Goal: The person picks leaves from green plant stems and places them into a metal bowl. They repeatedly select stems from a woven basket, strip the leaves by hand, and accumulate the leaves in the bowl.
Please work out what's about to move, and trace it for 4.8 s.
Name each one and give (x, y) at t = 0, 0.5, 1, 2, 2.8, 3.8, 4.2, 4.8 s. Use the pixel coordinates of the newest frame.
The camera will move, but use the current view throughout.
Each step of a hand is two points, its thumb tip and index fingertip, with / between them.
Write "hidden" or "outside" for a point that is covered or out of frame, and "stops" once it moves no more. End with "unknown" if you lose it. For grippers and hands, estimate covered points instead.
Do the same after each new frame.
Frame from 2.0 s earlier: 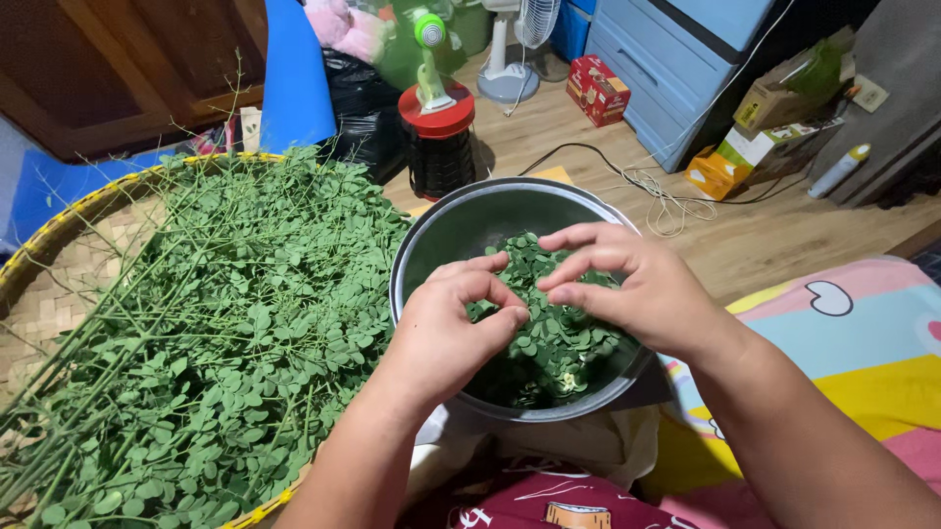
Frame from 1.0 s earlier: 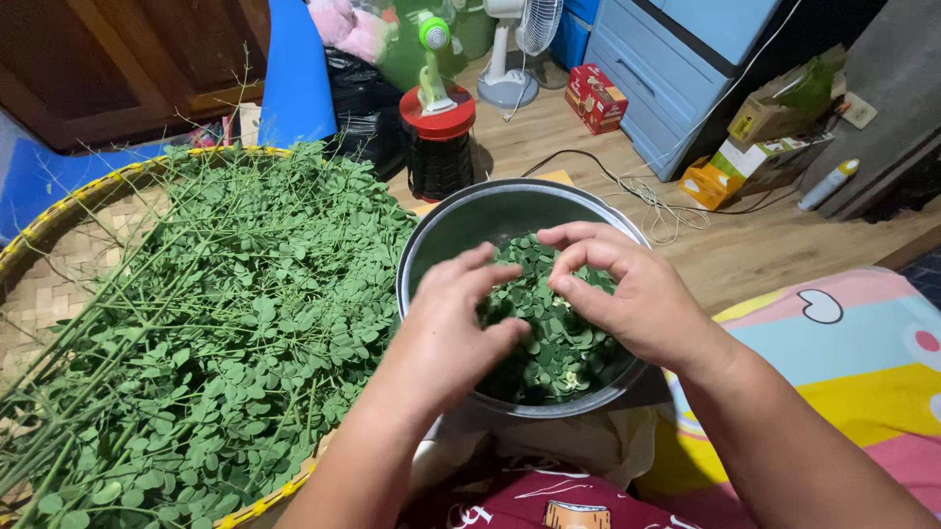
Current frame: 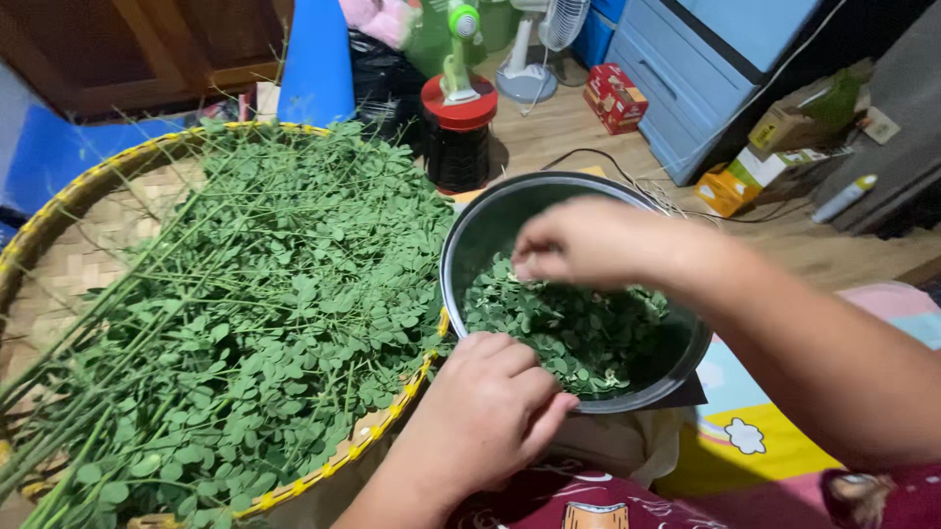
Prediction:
left hand: (570, 404)/(539, 404) (568, 407)/(541, 404) (565, 409)/(542, 403) (539, 350)/(529, 334) (591, 269)/(578, 266) (570, 280)/(565, 275) (368, 262)/(348, 245) (589, 313)/(581, 281)
right hand: (519, 279)/(517, 265) (581, 290)/(540, 270) (599, 276)/(564, 255) (532, 270)/(529, 266) (600, 254)/(589, 262) (603, 267)/(592, 260) (621, 318)/(611, 306) (618, 282)/(616, 281)

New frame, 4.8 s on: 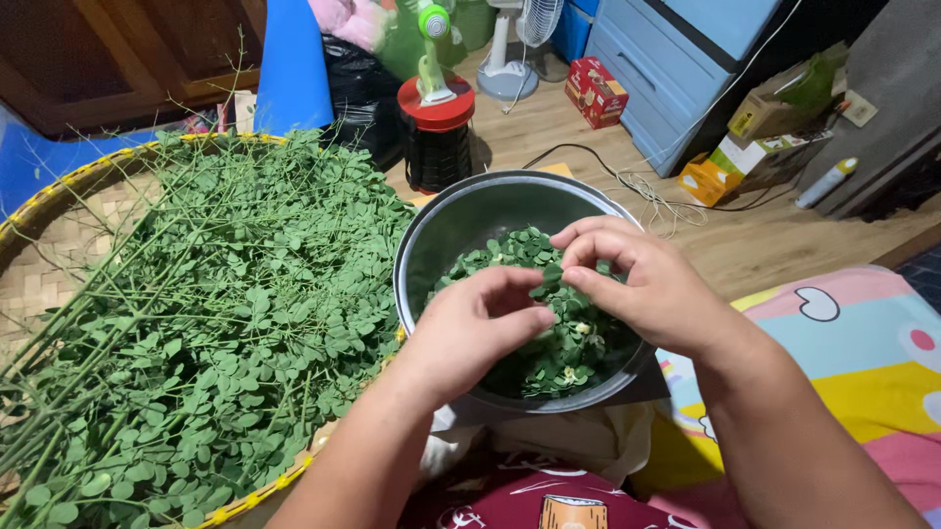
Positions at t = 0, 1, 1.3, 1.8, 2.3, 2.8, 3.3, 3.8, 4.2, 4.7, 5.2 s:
small green leaf sprig: hidden hidden hidden hidden hidden (518, 294) (529, 276) (512, 287) hidden hidden hidden
left hand: (541, 310)/(537, 279) (543, 291)/(540, 284) (523, 284)/(521, 270) (520, 286)/(516, 285) (355, 278)/(329, 257) (485, 308)/(478, 279) (508, 299)/(497, 294) (505, 295)/(498, 291) (482, 291)/(477, 288) (478, 293)/(472, 289) (485, 302)/(486, 287)
right hand: (571, 279)/(570, 278) (565, 288)/(569, 283) (594, 262)/(595, 259) (544, 281)/(539, 269) (501, 299)/(520, 286) (525, 297)/(518, 289) (540, 275)/(532, 278) (519, 292)/(515, 278) (541, 277)/(543, 268) (541, 280)/(539, 267) (532, 268)/(533, 266)

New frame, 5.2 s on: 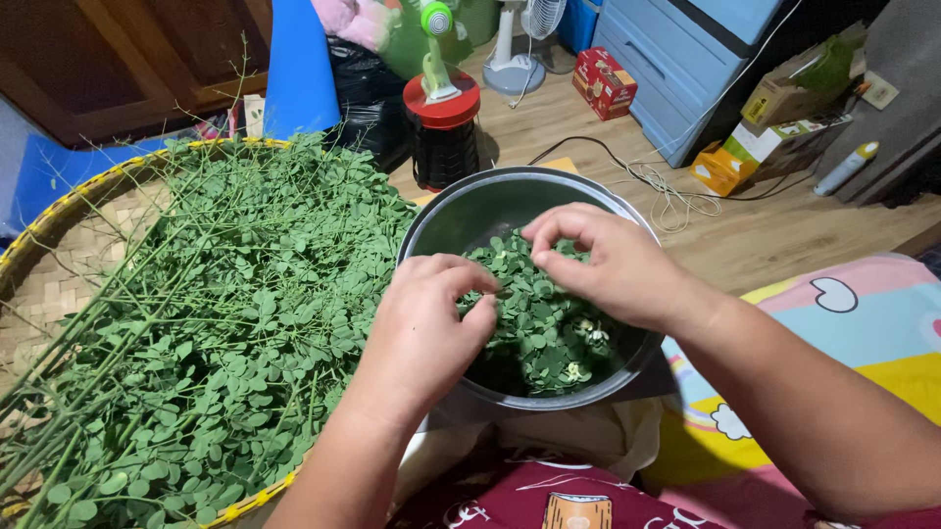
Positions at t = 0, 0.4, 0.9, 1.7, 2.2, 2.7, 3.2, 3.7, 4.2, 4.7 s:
small green leaf sprig: hidden hidden hidden (521, 250) (514, 276) hidden hidden hidden hidden hidden
left hand: (487, 299)/(488, 284) (494, 287)/(491, 269) (328, 278)/(313, 271) (518, 286)/(516, 281) (508, 293)/(498, 293) (481, 301)/(474, 298) (495, 300)/(482, 267) (416, 280)/(410, 274) (524, 348)/(543, 306) (508, 336)/(550, 304)
right hand: (534, 263)/(535, 261) (511, 276)/(512, 256) (508, 317)/(503, 310) (556, 232)/(549, 229) (529, 279)/(521, 226) (528, 278)/(513, 243) (533, 257)/(528, 252) (505, 258)/(487, 231) (639, 182)/(619, 170) (651, 199)/(629, 183)

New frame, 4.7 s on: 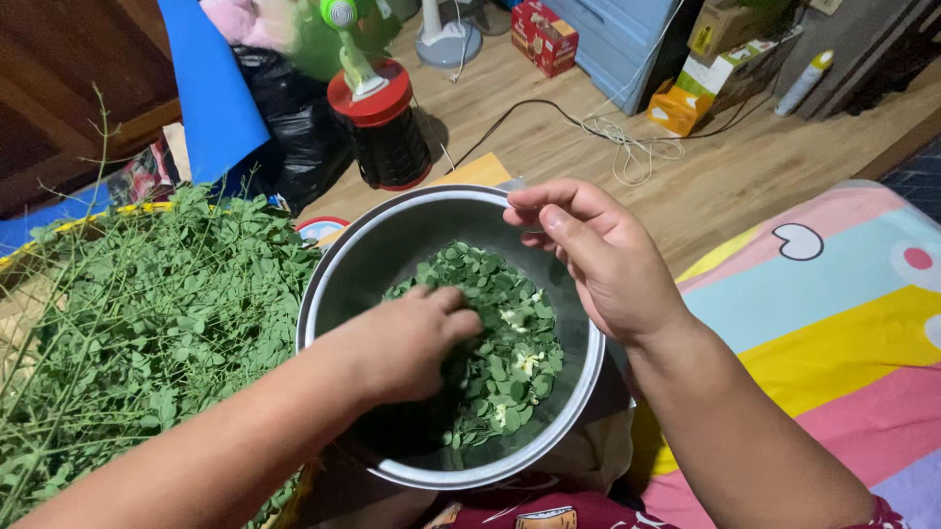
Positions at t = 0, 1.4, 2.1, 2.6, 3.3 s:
small green leaf sprig: hidden hidden (422, 307) (445, 314) (463, 315)
left hand: (437, 379)/(480, 331) (438, 380)/(439, 368) (384, 280)/(389, 274) (415, 297)/(409, 249) (445, 312)/(455, 295)
right hand: (551, 212)/(525, 197) (526, 236)/(506, 226) (456, 322)/(445, 333) (470, 329)/(474, 332) (473, 329)/(479, 326)

